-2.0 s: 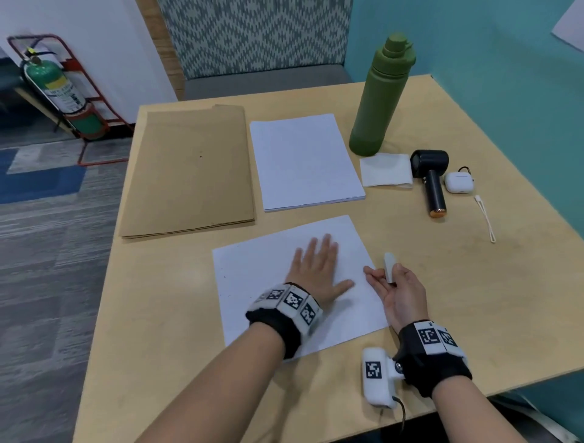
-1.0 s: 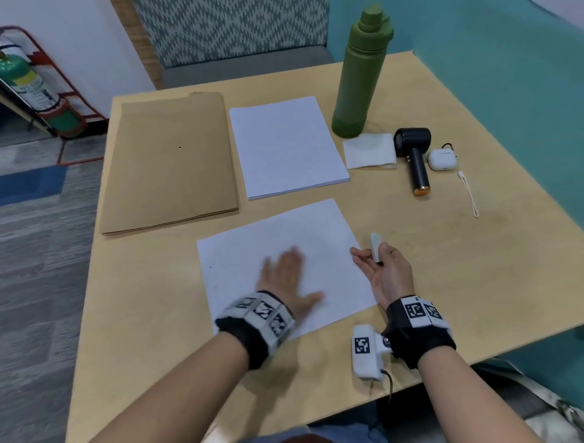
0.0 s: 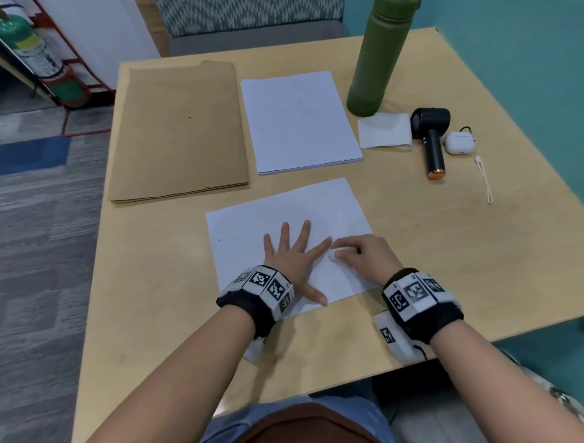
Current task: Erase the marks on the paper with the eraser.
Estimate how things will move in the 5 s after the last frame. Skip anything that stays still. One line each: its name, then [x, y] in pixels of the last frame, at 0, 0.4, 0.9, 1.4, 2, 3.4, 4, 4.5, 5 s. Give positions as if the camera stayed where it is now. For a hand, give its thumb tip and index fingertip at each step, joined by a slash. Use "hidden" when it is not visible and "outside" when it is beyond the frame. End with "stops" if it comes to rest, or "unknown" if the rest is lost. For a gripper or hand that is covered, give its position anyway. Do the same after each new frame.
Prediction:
white eraser: [339, 252] [340, 263] [336, 295] [331, 265] [351, 256] [343, 287] [328, 274] [342, 276] [340, 287]
left hand: [328, 304]/[328, 236] [329, 307]/[331, 237] [330, 309]/[332, 238] [330, 310]/[332, 237] [301, 302]/[320, 249] [311, 314]/[326, 249] [310, 313]/[324, 248] [303, 312]/[319, 243] [300, 317]/[318, 243]
right hand: [337, 255]/[330, 250] [339, 262]/[333, 261] [331, 292]/[324, 289] [330, 260]/[326, 256] [349, 254]/[345, 253] [337, 281]/[337, 279] [330, 268]/[330, 264] [334, 275]/[335, 269] [324, 284]/[327, 281]

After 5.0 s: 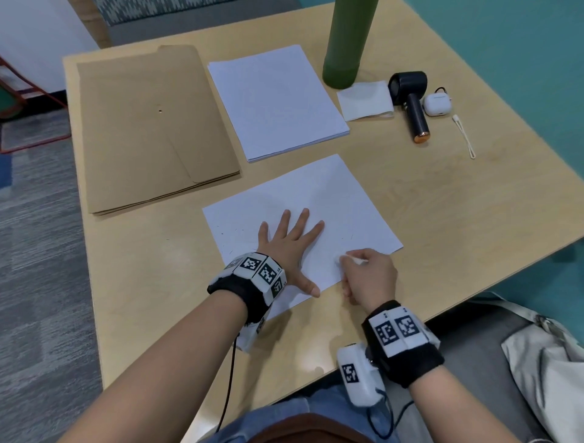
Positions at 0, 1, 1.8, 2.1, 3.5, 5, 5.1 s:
white eraser: [352, 260] [346, 266] [348, 261] [311, 276] [313, 272] [319, 249] [302, 257]
left hand: [318, 297]/[322, 222] [303, 296]/[318, 225] [308, 299]/[305, 217] [303, 297]/[298, 218] [301, 296]/[287, 212] stops
right hand: [337, 260]/[338, 257] [344, 258]/[341, 258] [350, 257]/[349, 256] [307, 276]/[306, 273] [310, 273]/[302, 274] [309, 247]/[309, 241] [297, 256]/[297, 249]

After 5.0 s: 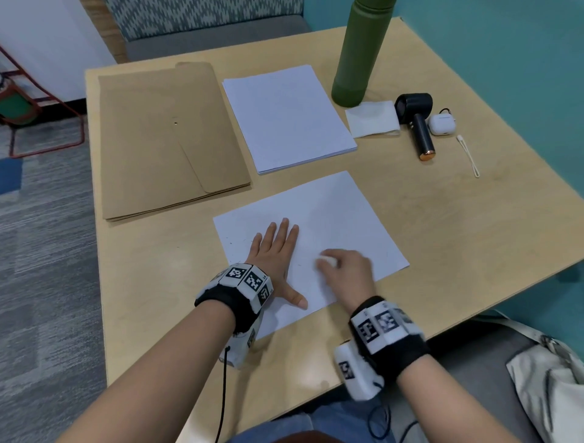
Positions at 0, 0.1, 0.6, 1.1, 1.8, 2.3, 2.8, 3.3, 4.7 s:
white eraser: [327, 261] [310, 268] [347, 262] [352, 252] [275, 274] [272, 277] [347, 255] [322, 259] [305, 226]
single white paper sheet: [307, 247] [307, 247] [307, 247] [307, 247] [307, 247] [307, 247] [306, 244] [305, 258] [336, 259]
left hand: [307, 307]/[295, 224] [307, 307]/[295, 224] [307, 307]/[295, 224] [305, 304]/[295, 225] [271, 316]/[265, 237] [273, 317]/[263, 236] [277, 307]/[273, 249] [225, 270]/[230, 233] [270, 271]/[236, 239]
right hand: [316, 259]/[317, 253] [305, 267]/[305, 260] [346, 257]/[346, 251] [344, 250]/[345, 244] [266, 275]/[262, 270] [271, 274]/[265, 269] [341, 250]/[341, 252] [323, 253]/[324, 262] [297, 227]/[300, 232]

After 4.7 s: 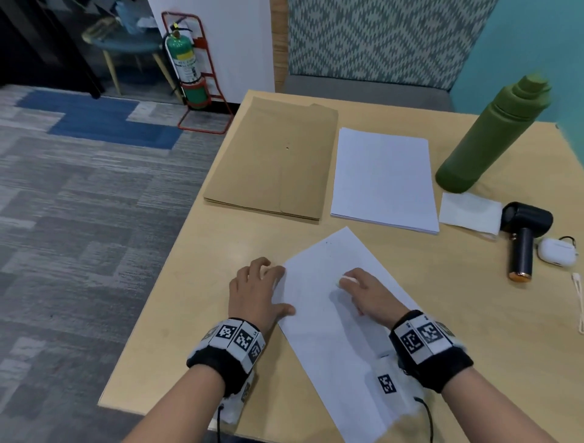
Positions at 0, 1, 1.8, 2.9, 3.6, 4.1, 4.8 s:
white eraser: [347, 280] [312, 300] [314, 307] [312, 281] [330, 300] [313, 335] [326, 321]
single white paper sheet: [358, 327] [355, 322] [355, 322] [355, 322] [356, 310] [349, 297] [349, 297]
left hand: [296, 302]/[284, 260] [307, 325]/[289, 258] [307, 327]/[288, 259] [307, 336]/[289, 261] [306, 343]/[334, 274] [303, 348]/[334, 273] [300, 329]/[333, 273]
right hand: [340, 278]/[340, 284] [302, 300]/[300, 293] [303, 303]/[304, 301] [300, 281]/[302, 276] [325, 298]/[321, 295] [307, 328]/[302, 320] [320, 317]/[316, 313]

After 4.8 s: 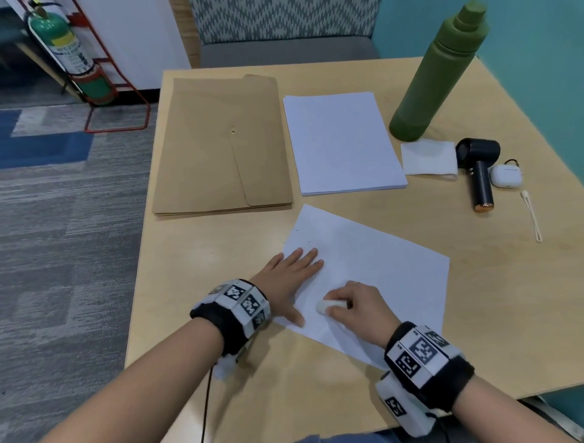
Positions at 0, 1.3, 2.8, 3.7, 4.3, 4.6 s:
white eraser: [330, 306] [288, 294] [279, 293] [302, 309] [293, 300] [289, 285]
left hand: [306, 323]/[322, 255] [266, 327]/[298, 249] [271, 323]/[300, 248] [271, 322]/[301, 248] stops
right hand: [323, 305]/[317, 301] [284, 285]/[281, 277] [286, 291]/[273, 293] [306, 304]/[299, 310] [291, 296]/[292, 302] [288, 282]/[282, 280]

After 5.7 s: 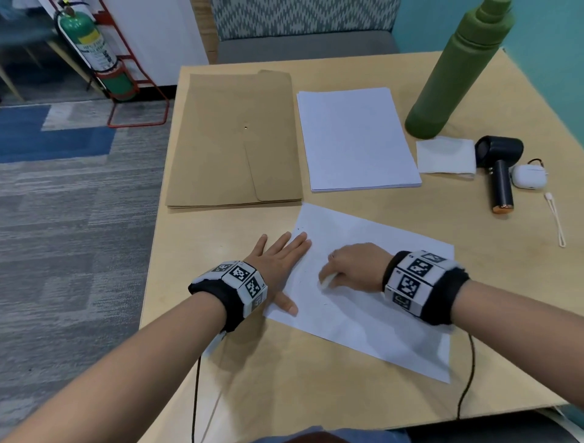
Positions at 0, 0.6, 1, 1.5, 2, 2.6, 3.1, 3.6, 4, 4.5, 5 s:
white eraser: [328, 280] [327, 283] [326, 290] [335, 293] [304, 280] [410, 261] stops
left hand: [299, 315]/[309, 239] [299, 318]/[309, 240] [299, 318]/[310, 240] [298, 318]/[310, 240] [299, 319]/[311, 241] [290, 280]/[310, 241] [364, 362]/[373, 311] [395, 382]/[387, 317] [332, 339]/[321, 292] [343, 340]/[335, 289] [330, 291]/[291, 243]
right hand: [322, 275]/[314, 275] [329, 282]/[320, 286] [331, 286]/[321, 288] [336, 289]/[330, 292] [306, 280]/[298, 279] [424, 251]/[410, 272] stops

